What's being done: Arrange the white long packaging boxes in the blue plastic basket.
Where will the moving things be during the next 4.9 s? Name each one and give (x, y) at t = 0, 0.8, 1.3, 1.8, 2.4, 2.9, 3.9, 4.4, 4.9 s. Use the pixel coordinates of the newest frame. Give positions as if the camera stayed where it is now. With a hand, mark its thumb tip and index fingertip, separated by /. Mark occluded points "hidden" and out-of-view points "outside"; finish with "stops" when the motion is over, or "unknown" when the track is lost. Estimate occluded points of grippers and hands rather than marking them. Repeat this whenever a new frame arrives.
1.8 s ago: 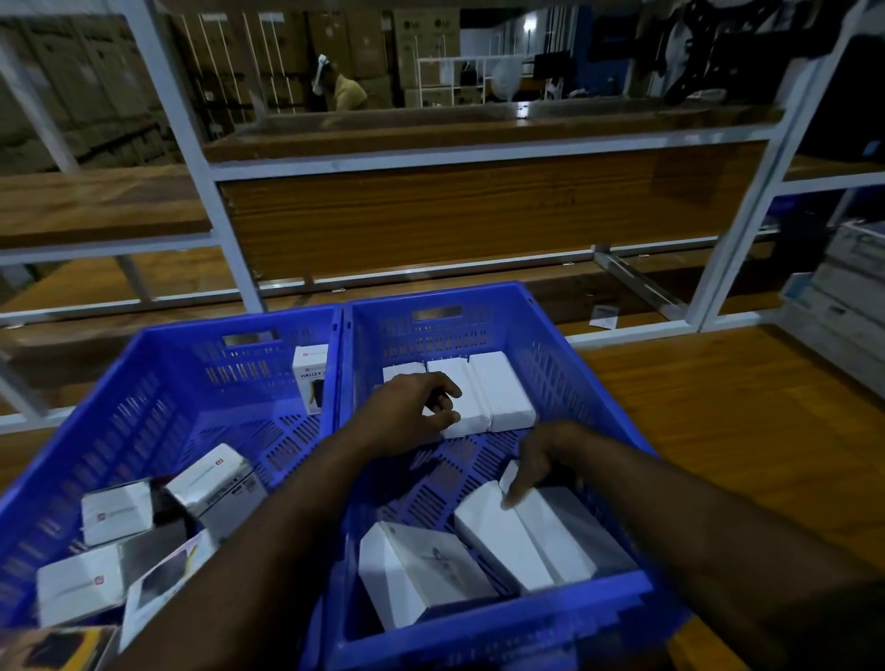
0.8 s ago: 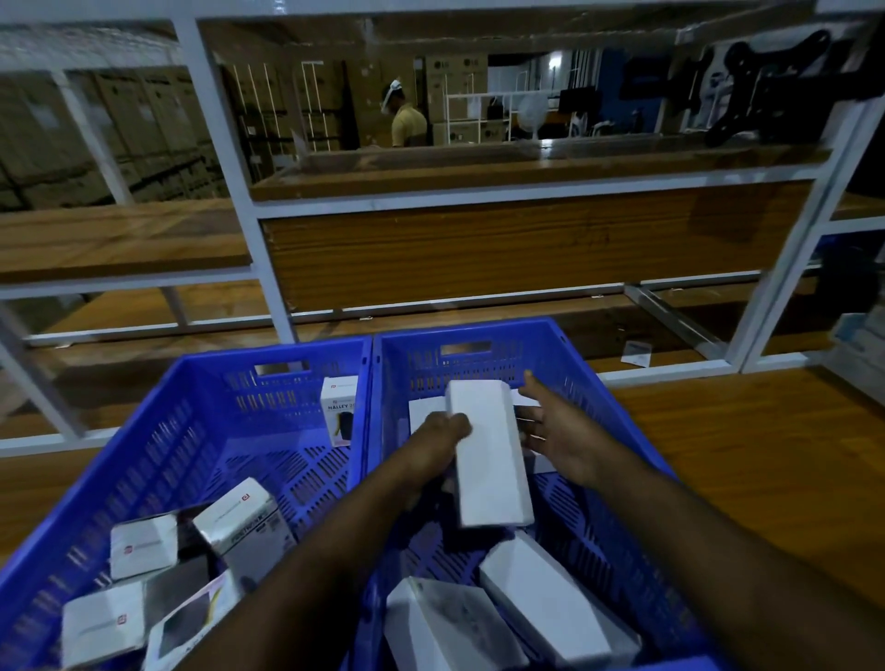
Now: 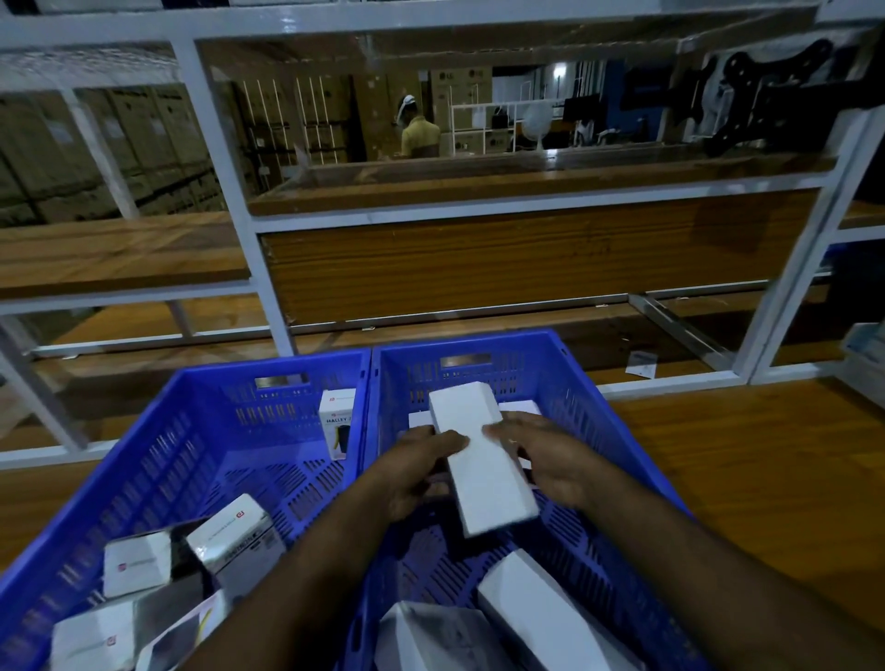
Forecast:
long white box: (481, 458) (483, 430) (527, 426) stops
long white box: (553, 616) (553, 616) (553, 616) (553, 616) (553, 616) (553, 616) (544, 599) (493, 489) (486, 465)
left hand: (467, 446)/(468, 442) (438, 410)/(409, 392) (390, 388)/(374, 372) (387, 389)/(377, 375) (386, 391)/(378, 376) (407, 396)/(405, 395) (418, 397)/(419, 399) (487, 459)/(454, 432) (480, 435)/(458, 430)
right hand: (484, 430)/(480, 424) (485, 438)/(491, 449) (526, 438)/(530, 447) (521, 468)/(513, 459) (532, 465)/(516, 443) (535, 483)/(503, 431) (495, 554)/(510, 531) (487, 425)/(511, 419) (500, 416)/(488, 429)

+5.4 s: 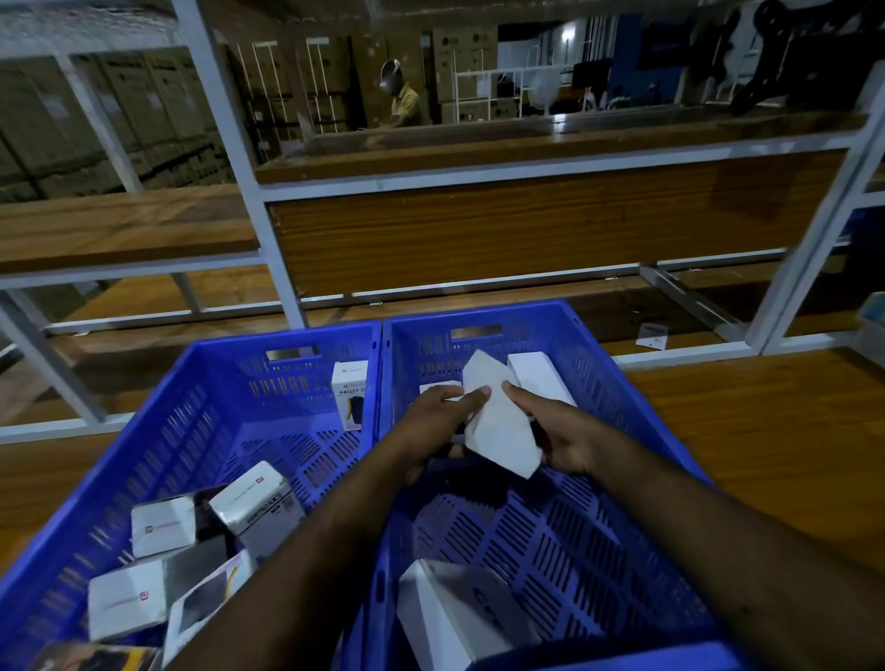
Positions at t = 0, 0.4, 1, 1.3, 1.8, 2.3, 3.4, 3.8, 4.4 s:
long white box: (499, 414) (489, 410) (495, 418) (493, 408) (490, 395) (494, 390) (477, 389) stops
long white box with blue logo: (460, 614) (460, 614) (460, 614) (460, 614) (460, 614) (460, 614) (490, 584) (484, 443) (454, 380)
left hand: (487, 388)/(480, 398) (452, 416)/(462, 421) (432, 364)/(426, 347) (398, 360)/(400, 354) (456, 385)/(458, 379) (454, 381)/(456, 380) (406, 352)/(414, 351) (427, 361)/(429, 361) (494, 396)/(457, 360)
right hand: (501, 385)/(490, 409) (508, 377)/(494, 396) (488, 426)/(494, 428) (505, 431)/(510, 435) (510, 441)/(491, 413) (500, 437)/(475, 402) (489, 584)/(469, 571) (470, 425)/(472, 406) (495, 356)/(471, 361)

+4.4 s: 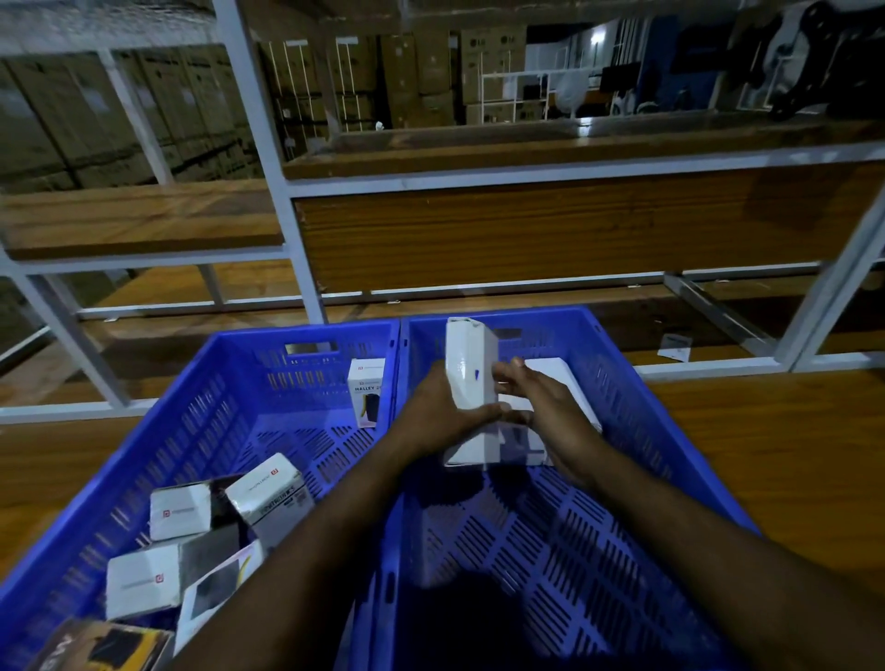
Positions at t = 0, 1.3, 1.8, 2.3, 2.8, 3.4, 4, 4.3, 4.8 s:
long white box: (514, 410) (514, 410) (514, 410) (514, 410) (514, 410) (514, 410) (498, 393) (505, 387) (512, 399)
long white box with blue logo: (472, 383) (464, 398) (459, 425) (458, 415) (459, 402) (460, 400) (456, 409) (464, 403) (462, 398)
left hand: (512, 401)/(475, 363) (426, 349)/(394, 331) (434, 377)/(427, 360) (433, 376)/(430, 364) (434, 376)/(432, 364) (435, 375)/(432, 362) (436, 376)/(432, 363) (477, 398)/(466, 361) (488, 441)/(455, 390)
right hand: (514, 361)/(490, 364) (475, 421)/(468, 432) (456, 438)/(460, 449) (463, 433)/(468, 459) (463, 464)/(449, 451) (483, 511)/(455, 451) (468, 465)/(481, 406) (476, 437)/(493, 386) (516, 422)/(537, 389)

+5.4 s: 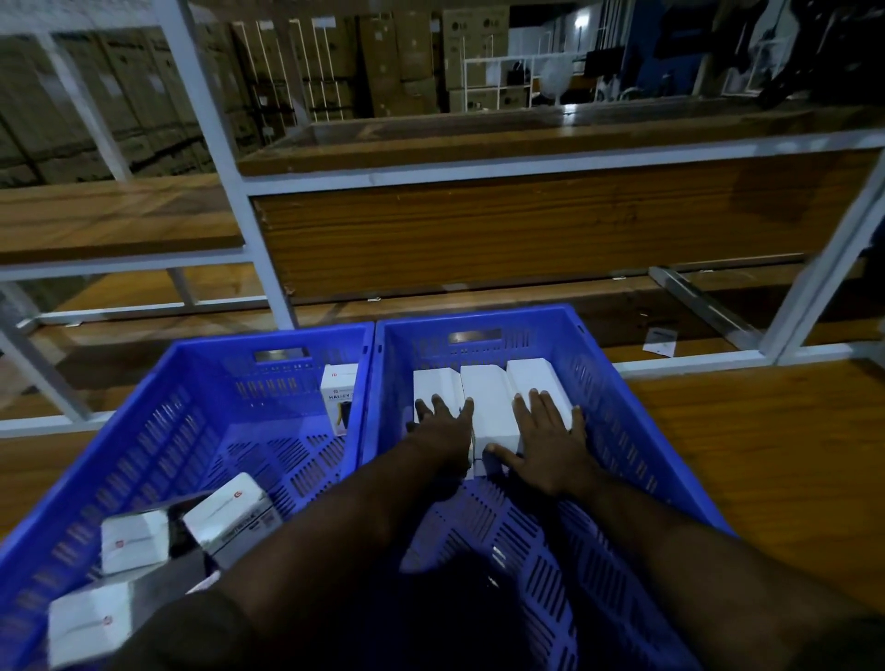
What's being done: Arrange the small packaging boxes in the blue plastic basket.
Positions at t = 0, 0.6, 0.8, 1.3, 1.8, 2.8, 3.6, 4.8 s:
small Halley 20K power bank box: (232, 517) (232, 517) (232, 517) (232, 517) (223, 527) (220, 423) (206, 433) (125, 436)
left hand: (459, 466)/(467, 393) (413, 436)/(434, 416) (347, 426)/(360, 422) (171, 432)/(182, 430) (209, 407)/(213, 399) (231, 404)/(231, 413) (221, 397)/(253, 411) (202, 387)/(229, 404)
right hand: (490, 439)/(519, 390) (421, 425)/(415, 412) (370, 437)/(366, 414) (210, 505)/(203, 462) (248, 539)/(256, 481) (287, 371)/(267, 387) (272, 391)/(258, 409) (249, 393)/(256, 380)

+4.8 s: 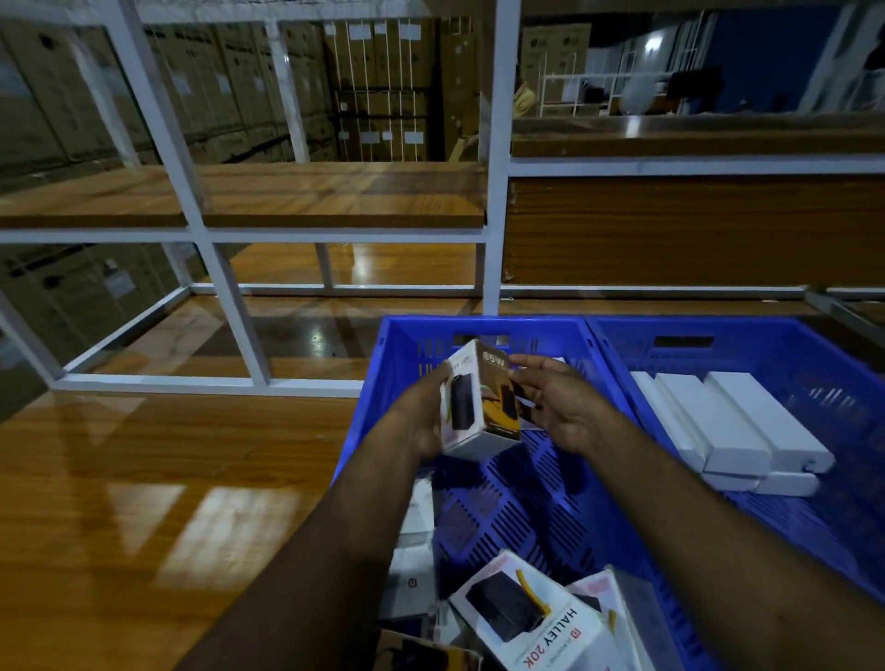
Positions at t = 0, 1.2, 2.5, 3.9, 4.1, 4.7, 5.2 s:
small Halley 20K power bank box: (480, 400) (492, 376) stops
small Halley 20K power bank box: (419, 509) (419, 509) (419, 509) (472, 398) (458, 393) (448, 380) (456, 374)
left hand: (455, 363)/(481, 384) (407, 354)/(400, 345) (398, 354)/(406, 359) (447, 339)/(454, 378) (415, 334)/(444, 381) (436, 358)/(447, 375) (434, 382)/(456, 370)
right hand: (508, 374)/(504, 362) (513, 387)/(501, 336) (419, 447)/(442, 438) (486, 391)/(482, 387) (470, 399)/(472, 359) (479, 395)/(459, 339) (475, 371)/(487, 349)

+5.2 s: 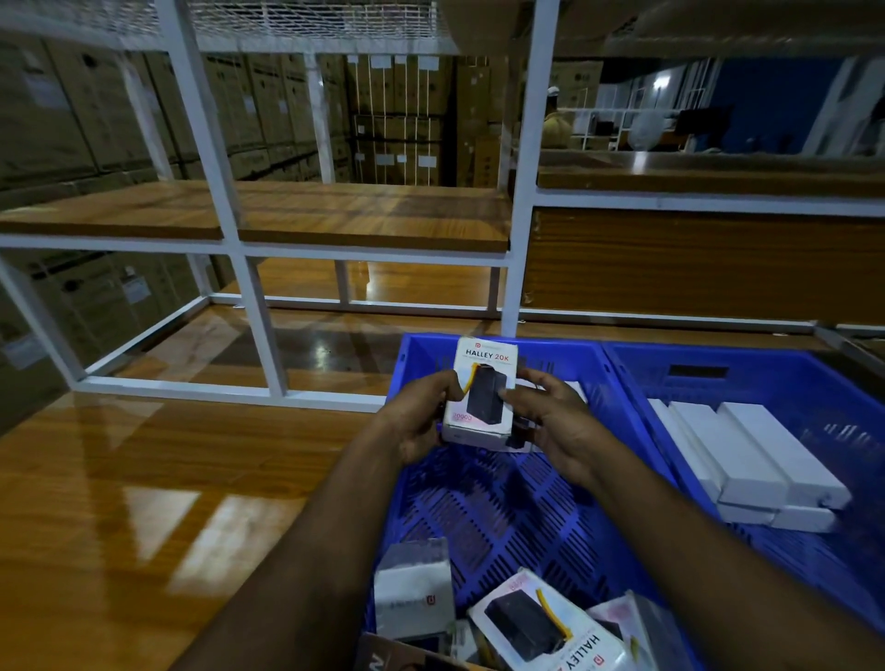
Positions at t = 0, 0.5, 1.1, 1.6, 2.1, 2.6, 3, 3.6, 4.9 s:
small Halley 20K power bank box: (480, 393) (476, 403) (487, 403) (523, 395) (522, 407) (517, 408) (506, 397) (468, 378) (461, 410)
left hand: (456, 399)/(478, 389) (453, 394)/(476, 400) (464, 401)/(473, 403) (480, 356)/(486, 375) (495, 360)/(489, 364) (490, 346)/(490, 399) (441, 374)/(440, 369) (405, 367)/(402, 361) (410, 369)/(412, 374)
right hand: (497, 390)/(507, 370) (512, 378)/(505, 365) (496, 378)/(515, 359) (545, 367)/(518, 373) (516, 394)/(494, 399) (507, 411)/(473, 439) (525, 368)/(519, 382) (473, 378)/(474, 342) (462, 432)/(468, 371)

